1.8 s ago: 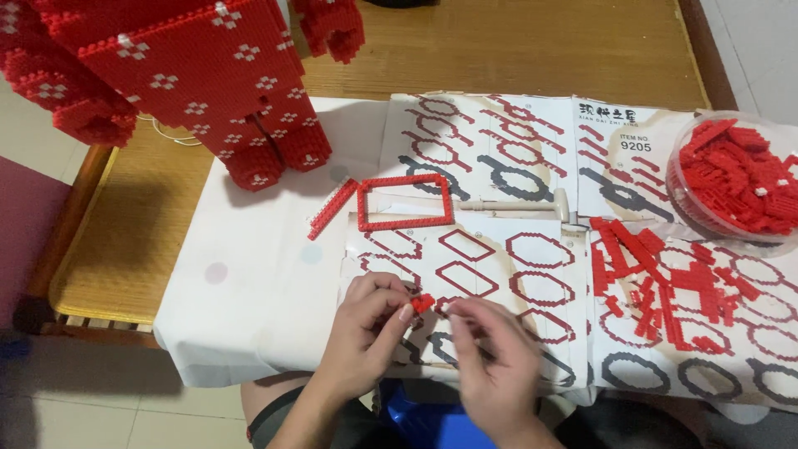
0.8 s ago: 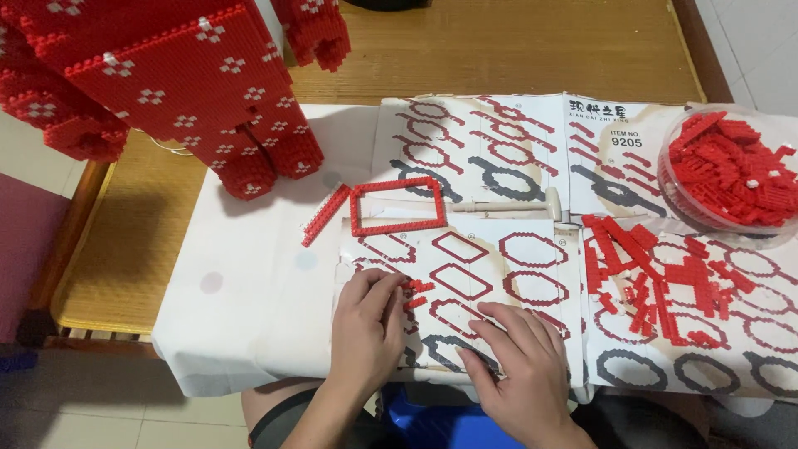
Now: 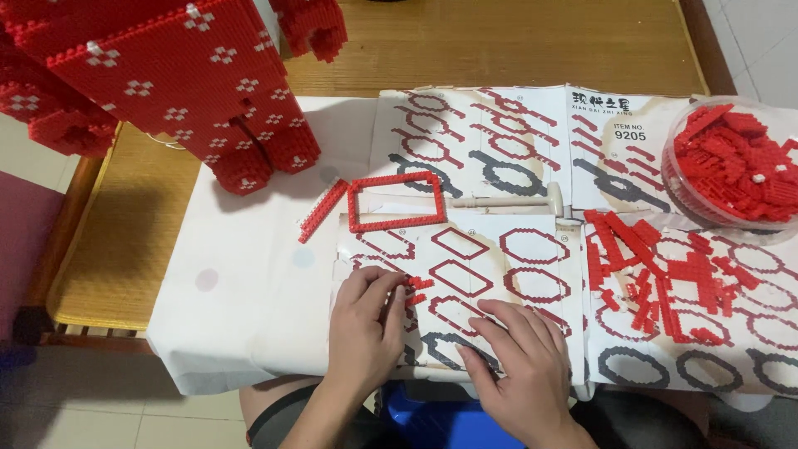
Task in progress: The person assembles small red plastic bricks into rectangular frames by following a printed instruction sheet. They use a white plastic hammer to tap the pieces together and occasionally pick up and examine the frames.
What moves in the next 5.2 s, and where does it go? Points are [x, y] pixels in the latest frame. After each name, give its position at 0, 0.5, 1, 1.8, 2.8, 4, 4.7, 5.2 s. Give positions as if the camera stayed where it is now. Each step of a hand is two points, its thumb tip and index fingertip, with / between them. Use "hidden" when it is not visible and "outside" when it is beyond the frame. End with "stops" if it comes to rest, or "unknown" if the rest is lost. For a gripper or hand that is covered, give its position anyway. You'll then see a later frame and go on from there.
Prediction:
short red brick: [416, 299] [416, 299] [416, 299] [388, 301] [385, 287] [486, 329] [499, 312] [500, 311]
small narrow red brick: [424, 284] [424, 284] [424, 284] hidden hidden [409, 293] stops
left hand: [400, 290]/[404, 279] [406, 294]/[405, 278] [406, 291]/[401, 269] [389, 307]/[396, 301] [371, 300]/[377, 304] [395, 298]/[404, 296] [401, 301]/[407, 295] [409, 310]/[417, 297]
right hand: [462, 343]/[470, 325] [462, 343]/[471, 325] [461, 344]/[469, 323] [403, 296]/[397, 294] [388, 286]/[385, 287] [498, 324]/[499, 321] [512, 316]/[509, 310] [510, 313]/[510, 308]

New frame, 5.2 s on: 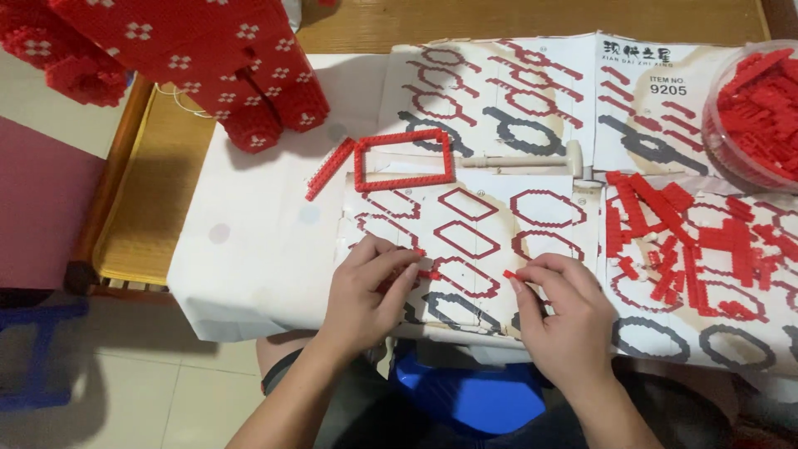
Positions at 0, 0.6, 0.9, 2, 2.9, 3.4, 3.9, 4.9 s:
small narrow red brick: [418, 254] [401, 239] stops
small red brick: [429, 274] [429, 265] [417, 249] stops
left hand: [411, 268]/[421, 255] [425, 270]/[422, 259] [409, 256]/[412, 248] stops
right hand: [519, 277]/[520, 271] [520, 279]/[520, 266] [515, 278]/[516, 264] [519, 273]/[517, 265] [469, 263]/[487, 263] [471, 257]/[484, 262] [473, 253]/[479, 264] [486, 259]/[483, 266]

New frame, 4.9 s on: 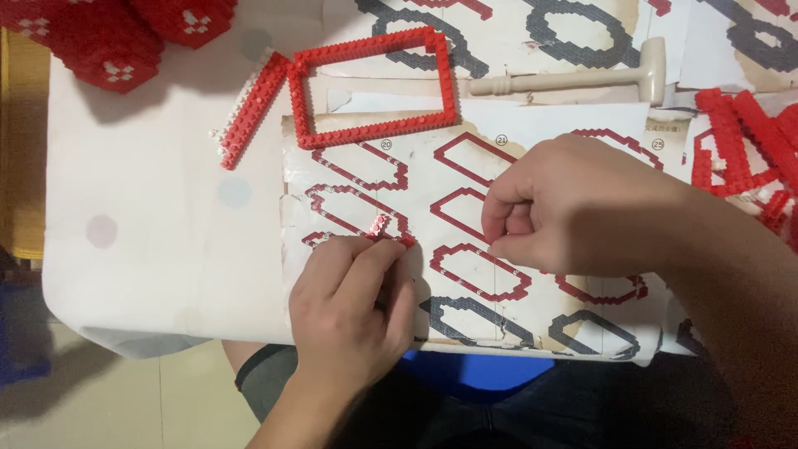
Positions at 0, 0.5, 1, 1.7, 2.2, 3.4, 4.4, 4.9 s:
right hand: [509, 251]/[504, 257] [510, 253]/[510, 256] [511, 255]/[515, 260] [519, 258]/[512, 254] [522, 255]/[514, 256] [532, 264]/[518, 254] [546, 270]/[514, 255] [553, 255]/[560, 239]

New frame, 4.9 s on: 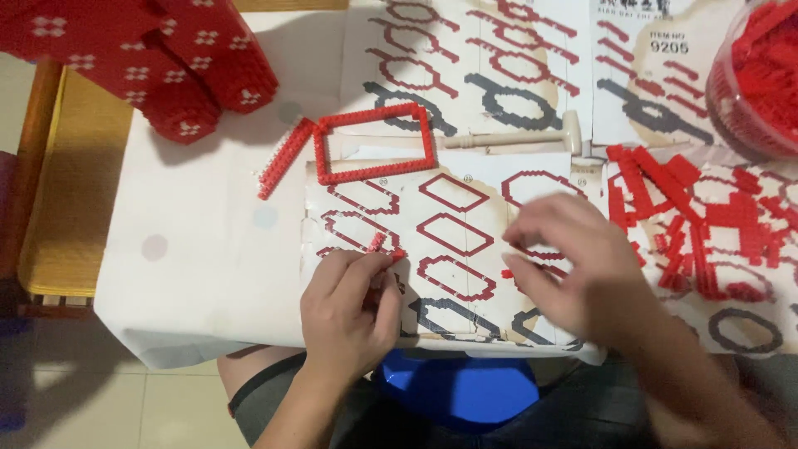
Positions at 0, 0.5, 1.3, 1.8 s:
short red brick: [507, 273] [520, 276] stops
left hand: [385, 272]/[389, 260] [379, 277]/[381, 251] [365, 265]/[366, 268] [332, 262]/[356, 263]
right hand: [508, 257]/[511, 244] [511, 279]/[515, 268] [517, 279]/[516, 264] [519, 284]/[518, 265]

